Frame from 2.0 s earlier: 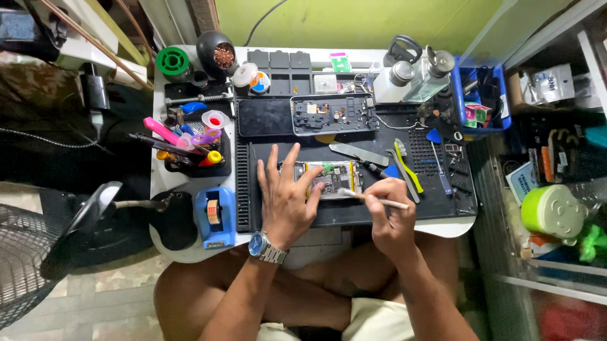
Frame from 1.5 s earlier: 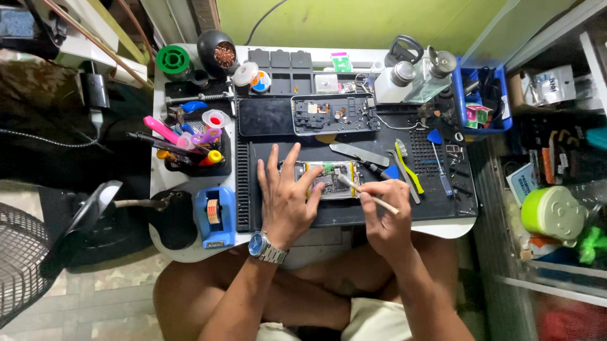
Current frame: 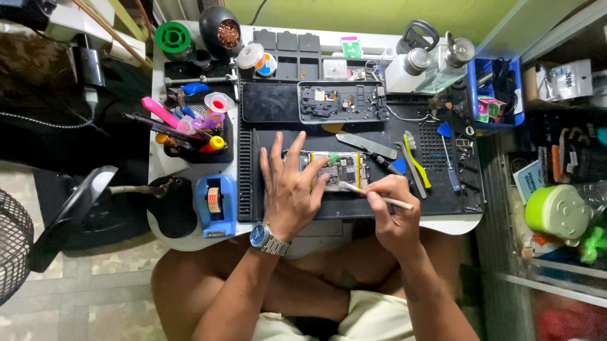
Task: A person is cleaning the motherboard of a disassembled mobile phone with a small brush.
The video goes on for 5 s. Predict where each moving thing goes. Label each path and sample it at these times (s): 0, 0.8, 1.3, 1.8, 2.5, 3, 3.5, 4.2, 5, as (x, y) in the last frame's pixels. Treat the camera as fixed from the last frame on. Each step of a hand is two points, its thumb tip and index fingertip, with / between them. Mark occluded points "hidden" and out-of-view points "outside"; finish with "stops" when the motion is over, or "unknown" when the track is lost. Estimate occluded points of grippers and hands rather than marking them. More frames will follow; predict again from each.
small wooden-handled brush: (377, 195) (399, 191) (409, 191) (401, 196) (383, 183) (379, 191) (375, 186) (378, 194) (380, 176)
left hand: (327, 175)/(327, 160) (333, 178)/(324, 169) (329, 174)/(321, 174) (326, 174)/(316, 182) (340, 184)/(331, 160) stops
right hand: (374, 188)/(368, 190) (397, 188)/(400, 190) (406, 188)/(409, 191) (400, 192)/(402, 196) (381, 180)/(382, 181) (374, 182)/(370, 187) (369, 185)/(367, 188) (375, 186)/(372, 191) (376, 173)/(372, 180)

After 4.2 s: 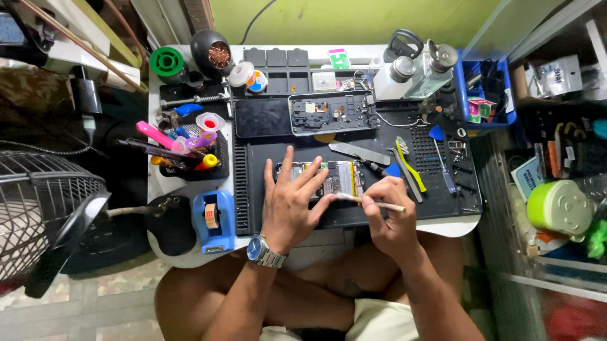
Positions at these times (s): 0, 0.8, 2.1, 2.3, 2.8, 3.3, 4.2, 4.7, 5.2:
small wooden-handled brush: (370, 202) (371, 184) (365, 175) (367, 173) (355, 179) (364, 181) (368, 179) (361, 179) (364, 182)
left hand: (334, 195)/(326, 170) (334, 196)/(326, 171) (334, 196)/(326, 173) (333, 196)/(325, 174) (333, 197)/(319, 164) (333, 197)/(316, 161) stops
right hand: (366, 194)/(364, 200) (366, 182)/(363, 188) (360, 174)/(358, 177) (360, 170)/(356, 172) (351, 177)/(351, 180) (355, 177)/(355, 179) stops

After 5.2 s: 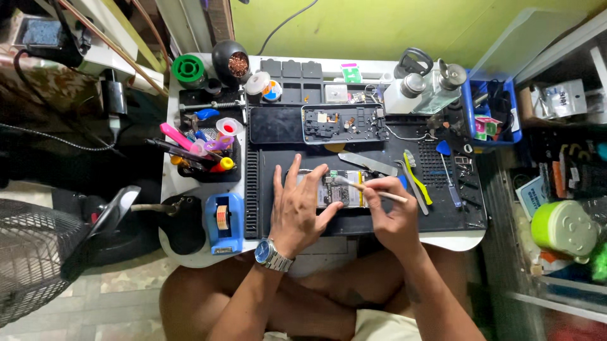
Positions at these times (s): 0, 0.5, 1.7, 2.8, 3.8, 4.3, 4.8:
small wooden-handled brush: (373, 190) (372, 189) (369, 185) (381, 195) (377, 206) (368, 199) (375, 203)
right hand: (365, 188)/(366, 188) (369, 185)/(368, 186) (362, 183)/(361, 183) (375, 192)/(375, 192) (374, 201)/(369, 202) (363, 199)/(360, 196) (367, 198)/(365, 198)

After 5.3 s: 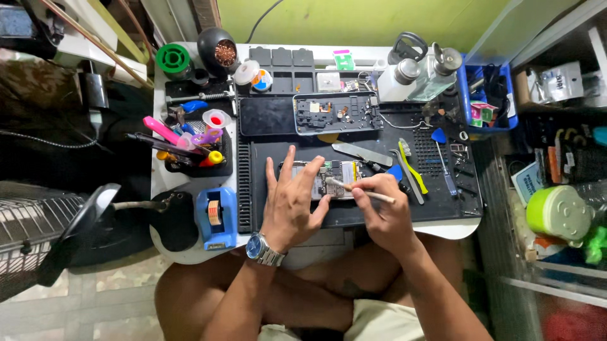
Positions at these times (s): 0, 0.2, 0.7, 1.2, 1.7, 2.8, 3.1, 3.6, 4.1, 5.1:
small wooden-handled brush: (361, 190) (362, 191) (356, 196) (363, 189) (369, 199) (374, 189) (376, 198) (394, 188) (395, 190) (391, 161)
left hand: (326, 199)/(323, 160) (326, 198)/(322, 159) (327, 199)/(321, 158) (327, 199)/(320, 158) (328, 199)/(322, 159) (328, 199)/(321, 159) (328, 198)/(320, 158) (328, 199)/(325, 162) (321, 180)/(312, 159) (342, 196)/(323, 149)
right hand: (358, 192)/(355, 192) (356, 192)/(355, 192) (349, 191)/(347, 194) (358, 190)/(356, 192) (365, 191)/(362, 193) (371, 190)/(367, 191) (374, 190)/(368, 192) (392, 185)/(397, 183) (397, 186)/(391, 184) (395, 158)/(394, 162)

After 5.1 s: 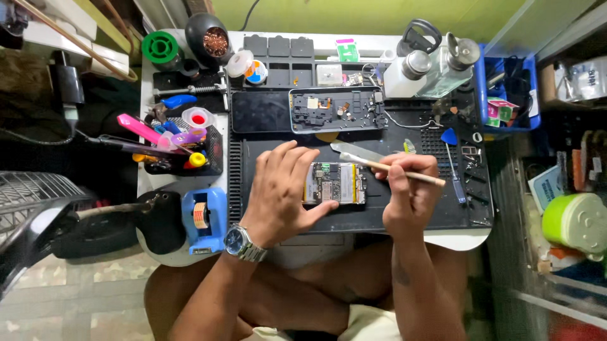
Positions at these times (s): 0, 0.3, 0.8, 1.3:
small wooden-handled brush: (392, 170) (378, 183) (368, 186) (371, 180)
right hand: (397, 167)/(395, 170) (381, 179)/(381, 182) (367, 181)/(368, 185) (370, 177)/(370, 181)

